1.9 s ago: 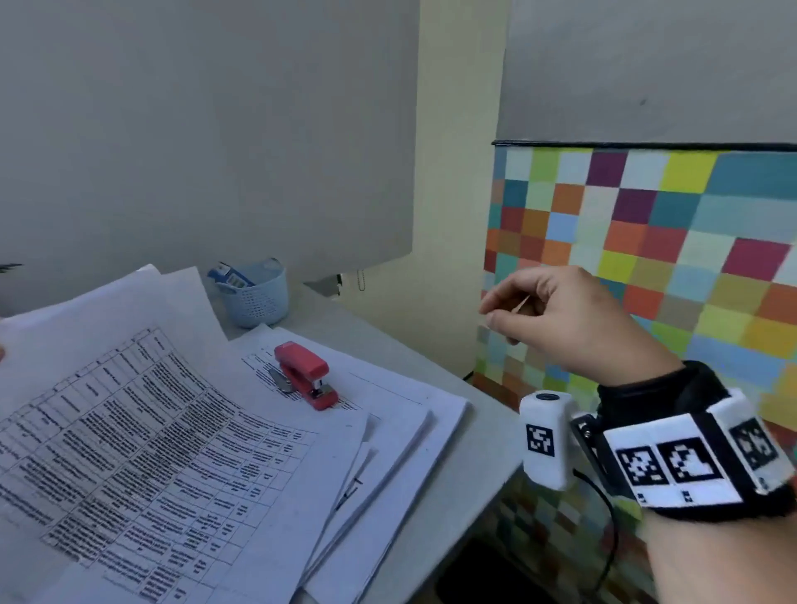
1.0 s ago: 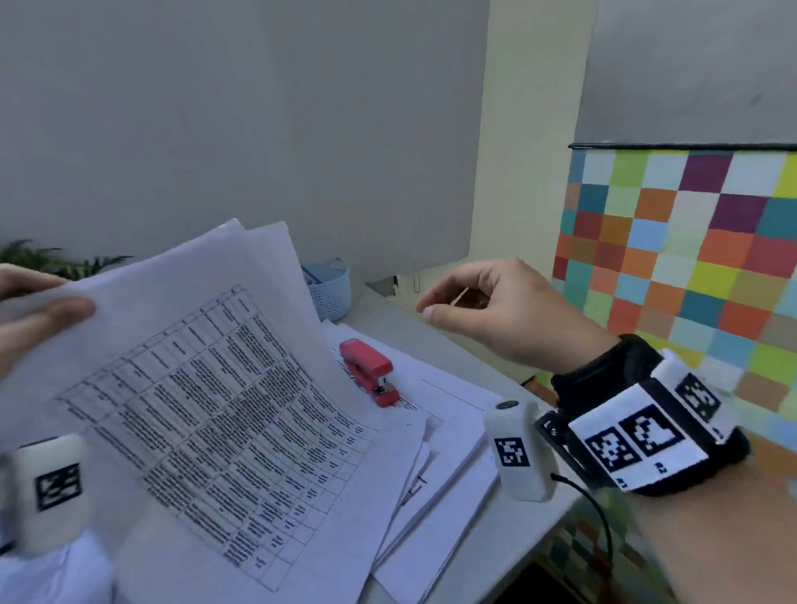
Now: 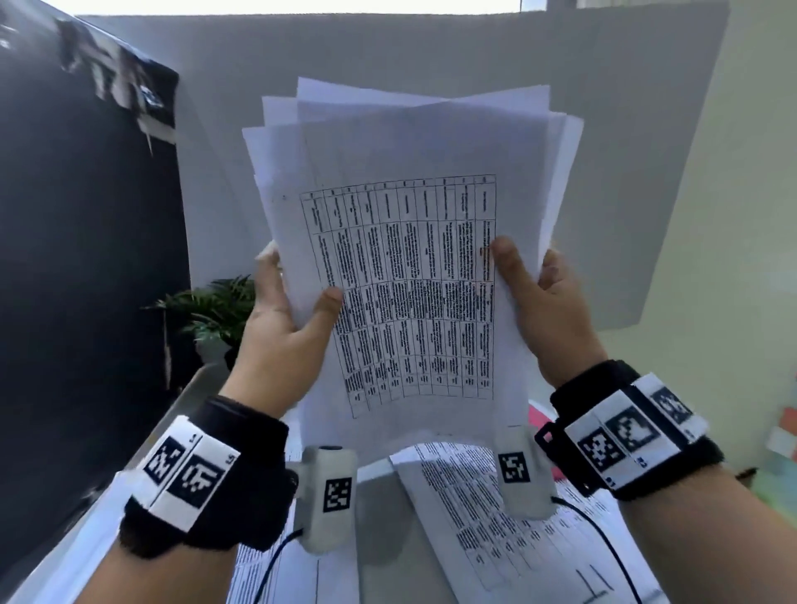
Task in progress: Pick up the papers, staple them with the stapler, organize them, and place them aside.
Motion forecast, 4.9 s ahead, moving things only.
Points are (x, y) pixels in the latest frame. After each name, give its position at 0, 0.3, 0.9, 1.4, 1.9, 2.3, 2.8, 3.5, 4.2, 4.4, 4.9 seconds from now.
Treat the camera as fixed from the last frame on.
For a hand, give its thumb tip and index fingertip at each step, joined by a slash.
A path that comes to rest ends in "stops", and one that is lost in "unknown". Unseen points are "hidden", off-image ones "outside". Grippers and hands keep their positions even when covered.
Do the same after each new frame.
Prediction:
stack of printed table sheets: (408, 280) (419, 316) (449, 316) (432, 307) (423, 324) (398, 383) (401, 378) (395, 354) (389, 371) (389, 379) (393, 379)
left hand: (344, 282)/(302, 240) (330, 310)/(318, 260) (352, 295)/(339, 290) (341, 262)/(342, 265) (279, 289)/(197, 244) (269, 342)/(222, 312) (268, 346)/(237, 318) (277, 368)/(246, 337) (268, 378)/(248, 345) (269, 377)/(253, 346) (290, 330)/(225, 268)
right hand: (495, 235)/(500, 237) (491, 280)/(511, 271) (547, 267)/(548, 256) (522, 247)/(621, 172) (531, 283)/(534, 275) (494, 326)/(511, 313) (508, 316)/(521, 314) (503, 323)/(510, 310) (490, 358)/(497, 333) (488, 354)/(496, 332) (496, 345)/(496, 327)

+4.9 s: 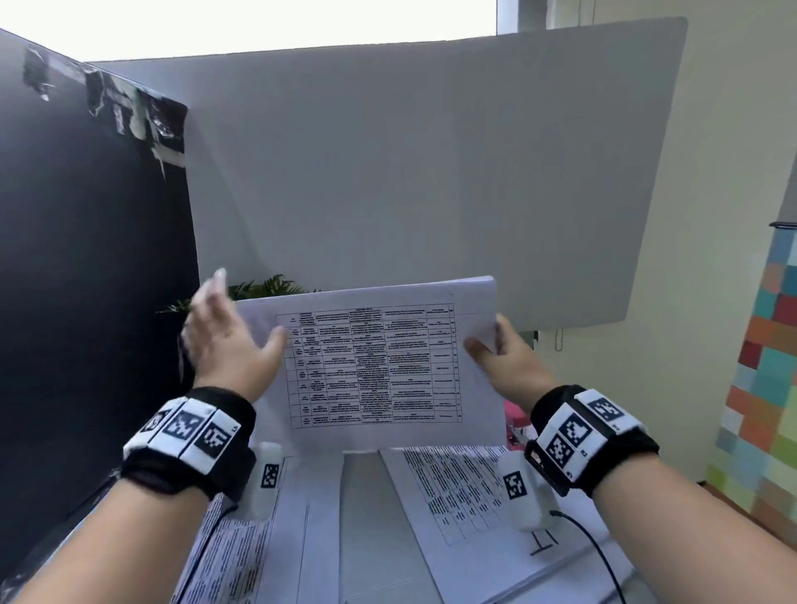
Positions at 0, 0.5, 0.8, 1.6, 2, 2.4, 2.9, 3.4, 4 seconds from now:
stack of printed table sheets: (371, 367) (364, 370) (353, 367) (350, 365) (362, 398) (357, 398) (345, 373) (397, 316) (475, 485)
red stapler: (516, 423) (516, 423) (507, 419) (565, 214) (550, 235) (527, 242) (573, 250) (522, 322) (529, 421)
left hand: (282, 326)/(226, 274) (384, 293)/(396, 273) (376, 301)/(390, 279) (388, 278)/(405, 251) (410, 287)/(437, 264) (412, 294)/(435, 270) (352, 259)/(360, 254) (294, 223)/(292, 226) (280, 432)/(281, 416)
right hand: (462, 336)/(464, 321) (455, 373)/(469, 341) (481, 418)/(512, 413) (536, 200)/(564, 208) (514, 211)/(537, 230) (510, 206)/(492, 231) (569, 215)/(561, 217) (508, 287)/(490, 309) (495, 389)/(520, 424)

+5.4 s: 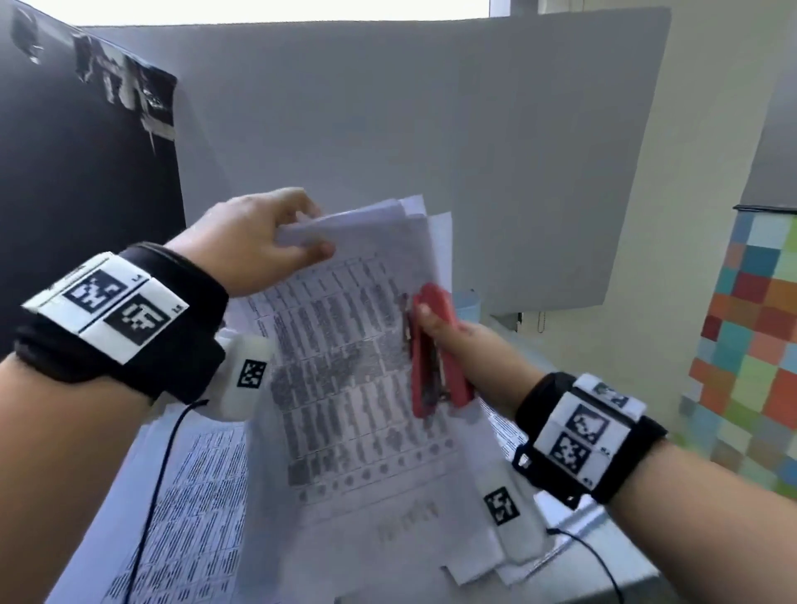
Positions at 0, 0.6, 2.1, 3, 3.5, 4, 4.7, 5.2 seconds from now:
red stapler: (435, 350) (482, 393) (450, 403) (452, 401) (452, 414) (422, 423) (413, 416) (413, 415)
stack of printed sheets marked ADMIN: (355, 392) (477, 493) (464, 495) stops
left hand: (332, 239)/(322, 224) (386, 386)/(380, 377) (383, 412)/(421, 402) (385, 410)/(422, 399) (368, 440)/(385, 415) (367, 438)/(385, 415) (366, 437)/(385, 421) (367, 435)/(383, 421)
right hand: (413, 312)/(408, 348) (439, 371)/(478, 392) (435, 384)/(436, 374) (429, 386)/(451, 380) (429, 402)/(441, 394) (412, 419)/(410, 391) (399, 408)/(403, 390) (393, 397)/(410, 389)

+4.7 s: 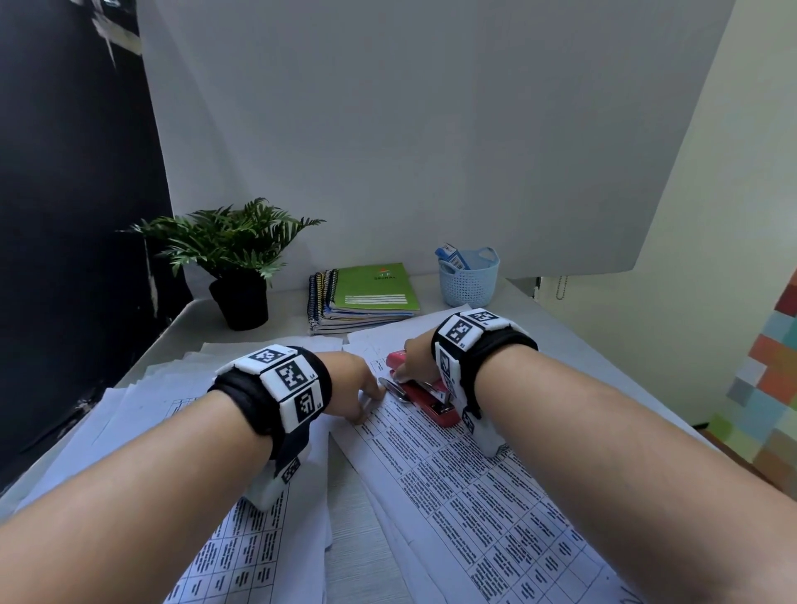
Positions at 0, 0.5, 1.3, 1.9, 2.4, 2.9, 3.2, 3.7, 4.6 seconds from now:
red stapler: (421, 391) (421, 391) (424, 390) (497, 380) (566, 370) stops
stack of printed sheets marked ADMIN: (467, 486) (467, 486) (467, 486) (467, 486) (444, 392) (426, 339) (391, 326) (367, 323) (368, 331)
left hand: (366, 412)/(388, 393) (367, 409)/(386, 393) (367, 409)/(389, 393) (385, 398)/(362, 359) (350, 285)/(353, 280) (364, 215)/(340, 209) (341, 216)/(342, 220) (349, 238)/(355, 230) (354, 238)/(361, 228)

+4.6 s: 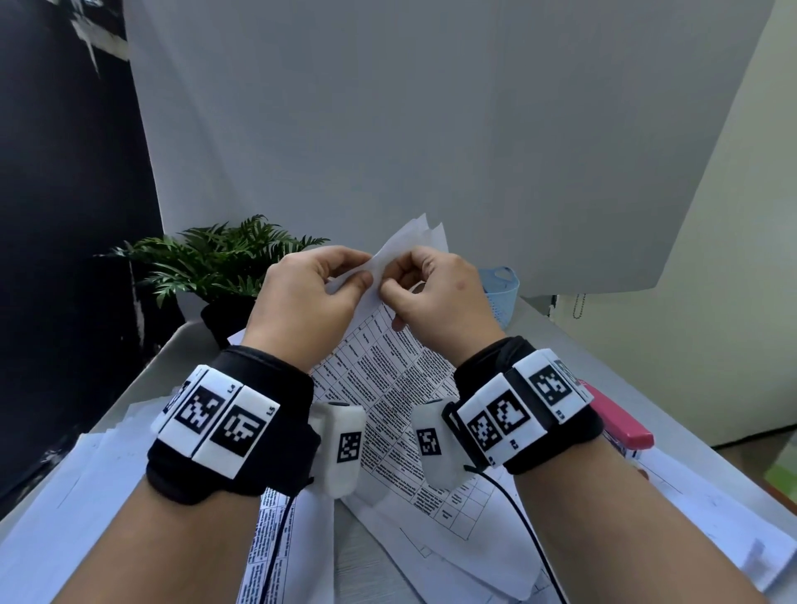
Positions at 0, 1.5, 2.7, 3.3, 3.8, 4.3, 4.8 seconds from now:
stack of printed sheets marked ADMIN: (389, 392) (417, 455) (492, 502) (527, 533) (570, 569) (442, 436) (426, 462)
left hand: (366, 268)/(374, 256) (396, 278)/(397, 280) (386, 293)/(371, 297) unknown
right hand: (386, 279)/(386, 287) (417, 292)/(416, 297) (716, 386)/(692, 383) unknown

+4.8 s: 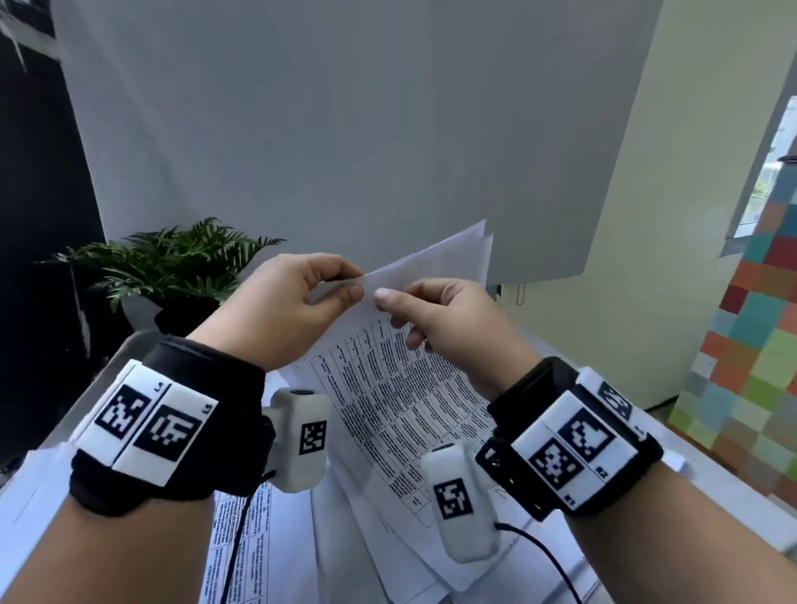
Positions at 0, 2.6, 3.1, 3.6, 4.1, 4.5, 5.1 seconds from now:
stack of printed sheets marked ADMIN: (392, 405) hidden (402, 339) (353, 194) (380, 271) (351, 294) (341, 327)

